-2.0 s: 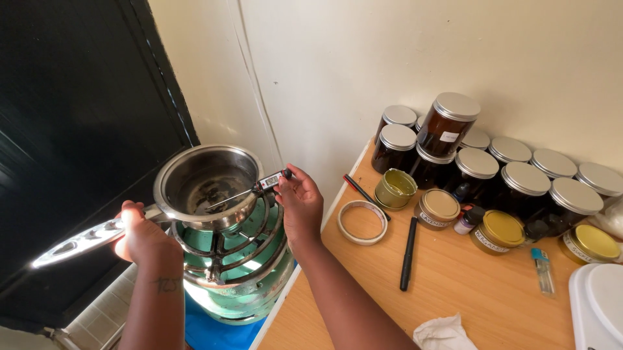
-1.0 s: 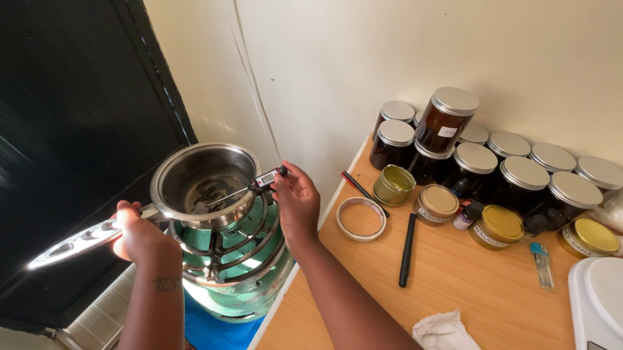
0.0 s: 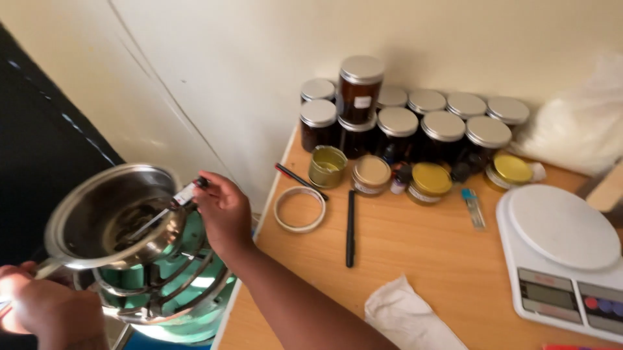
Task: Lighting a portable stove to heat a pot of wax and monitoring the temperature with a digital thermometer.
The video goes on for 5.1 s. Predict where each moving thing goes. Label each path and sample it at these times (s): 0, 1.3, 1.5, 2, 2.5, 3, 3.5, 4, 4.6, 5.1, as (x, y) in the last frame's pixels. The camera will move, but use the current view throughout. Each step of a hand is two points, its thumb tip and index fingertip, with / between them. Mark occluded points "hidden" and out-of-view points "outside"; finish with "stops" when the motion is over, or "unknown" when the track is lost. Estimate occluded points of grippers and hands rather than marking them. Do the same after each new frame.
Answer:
left hand: (17, 268)/(33, 273) (6, 271)/(25, 282) (8, 270)/(25, 282) (11, 270)/(25, 281) (10, 270)/(27, 280) (9, 269)/(27, 280) (5, 270)/(26, 275) (8, 271)/(31, 274) (20, 269)/(23, 274) (23, 269)/(23, 280)

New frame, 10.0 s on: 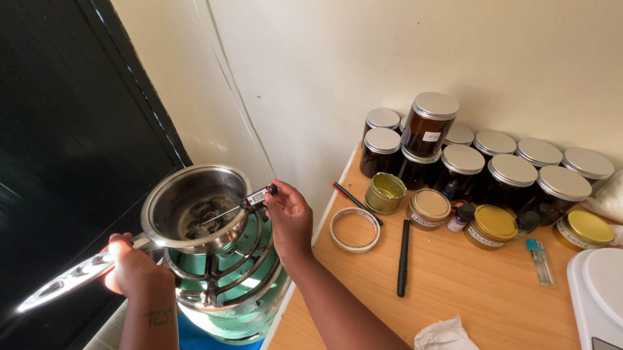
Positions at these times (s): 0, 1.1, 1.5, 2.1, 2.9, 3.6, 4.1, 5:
left hand: (126, 239)/(120, 255) (128, 239)/(122, 259) (122, 238)/(128, 240) (122, 238)/(127, 247) (126, 239)/(126, 251) (129, 239)/(124, 254) (127, 239)/(122, 251) (123, 238)/(127, 246)

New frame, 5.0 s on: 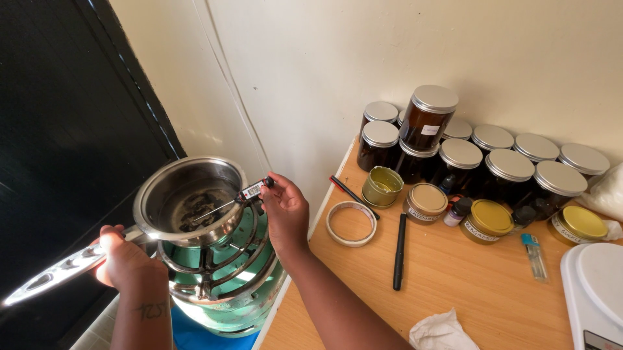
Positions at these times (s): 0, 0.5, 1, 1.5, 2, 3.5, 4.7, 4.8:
left hand: (113, 230)/(117, 238) (120, 232)/(112, 250) (117, 232)/(118, 238) (116, 232)/(116, 240) (116, 232)/(115, 238) (117, 231)/(113, 244) (117, 231)/(114, 249) (113, 231)/(114, 242)

